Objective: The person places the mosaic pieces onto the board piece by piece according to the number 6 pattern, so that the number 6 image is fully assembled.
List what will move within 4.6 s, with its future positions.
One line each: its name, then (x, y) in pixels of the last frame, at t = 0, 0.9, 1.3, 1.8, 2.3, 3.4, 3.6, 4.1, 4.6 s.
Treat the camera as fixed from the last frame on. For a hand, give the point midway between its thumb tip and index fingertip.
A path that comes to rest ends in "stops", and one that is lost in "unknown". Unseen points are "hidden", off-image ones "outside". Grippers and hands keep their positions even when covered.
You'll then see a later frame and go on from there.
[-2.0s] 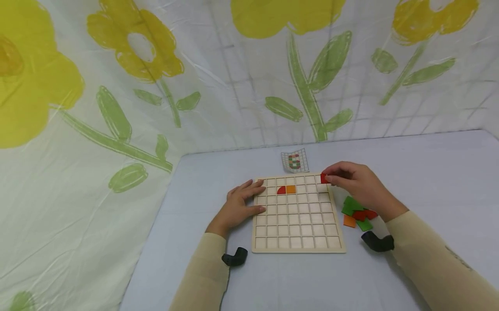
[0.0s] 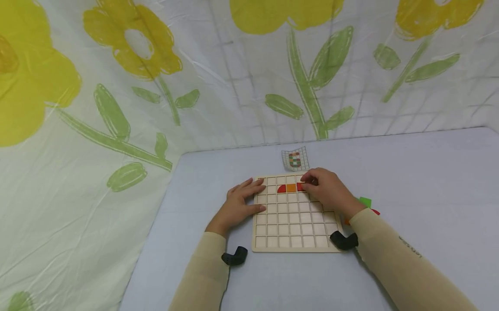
right hand: (298, 186) (297, 183) (296, 180) (298, 172) (303, 165) (318, 158) (323, 158) (340, 165) (351, 172)

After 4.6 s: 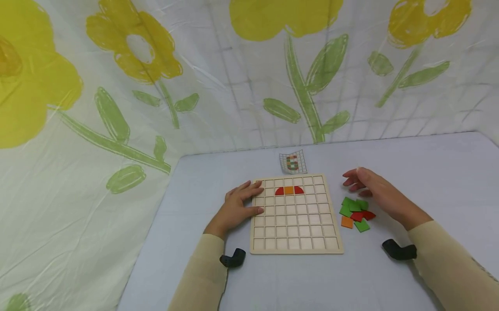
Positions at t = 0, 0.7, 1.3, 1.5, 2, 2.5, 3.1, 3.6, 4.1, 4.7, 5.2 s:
green square tile: (353, 206) (353, 206) (354, 204) (354, 202) (355, 199) (355, 196) (356, 193) (353, 190) (349, 190) (345, 191) (340, 193)
right hand: (347, 175) (348, 193) (347, 202) (347, 202) (347, 198) (349, 196) (350, 191) (348, 189) (345, 188) (342, 189) (338, 191)

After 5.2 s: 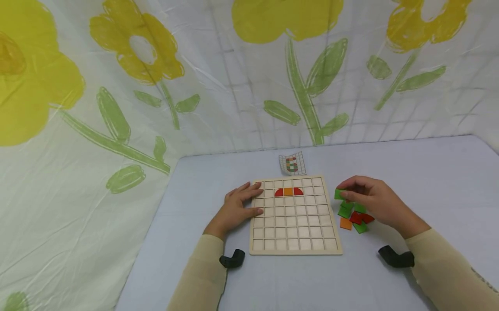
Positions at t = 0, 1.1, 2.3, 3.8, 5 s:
green square tile: (339, 194) (321, 191) (282, 182) (280, 200) (279, 200)
right hand: (337, 192) (319, 190) (280, 180) (278, 198) (276, 195)

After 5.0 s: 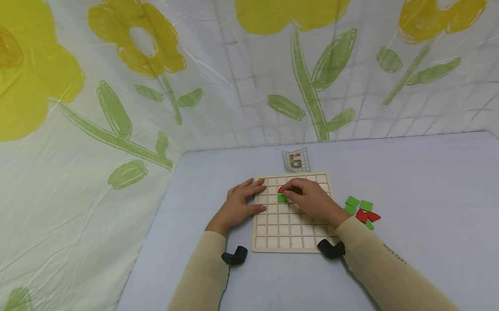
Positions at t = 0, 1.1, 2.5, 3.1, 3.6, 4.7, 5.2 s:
right hand: (279, 193) (278, 188) (295, 168) (311, 171) (329, 173) (348, 186) (347, 198)

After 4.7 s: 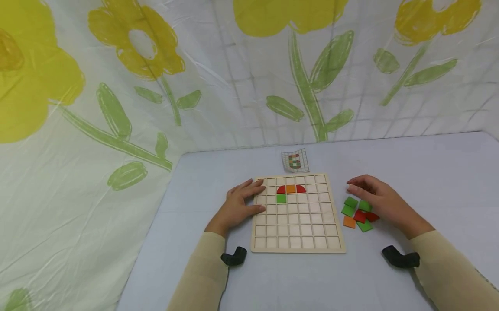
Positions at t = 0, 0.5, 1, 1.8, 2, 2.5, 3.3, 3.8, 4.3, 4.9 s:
green square tile: (351, 202) (350, 201) (350, 201) (351, 200) (350, 199) (351, 197) (347, 194) (343, 196) (338, 198) (332, 201)
right hand: (346, 186) (345, 198) (345, 201) (343, 200) (344, 199) (346, 196) (344, 193) (339, 194) (334, 197) (328, 200)

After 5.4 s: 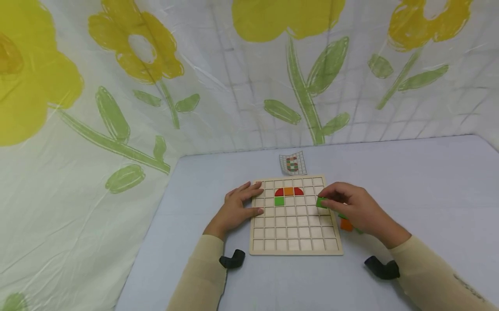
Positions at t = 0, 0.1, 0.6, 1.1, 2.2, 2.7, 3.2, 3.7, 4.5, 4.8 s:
green square tile: (321, 202) (317, 203) (294, 202) (279, 199) (279, 211) stops
right hand: (317, 201) (313, 203) (291, 202) (276, 196) (277, 208) (277, 208) (274, 204) (276, 193) (284, 180) (285, 177)

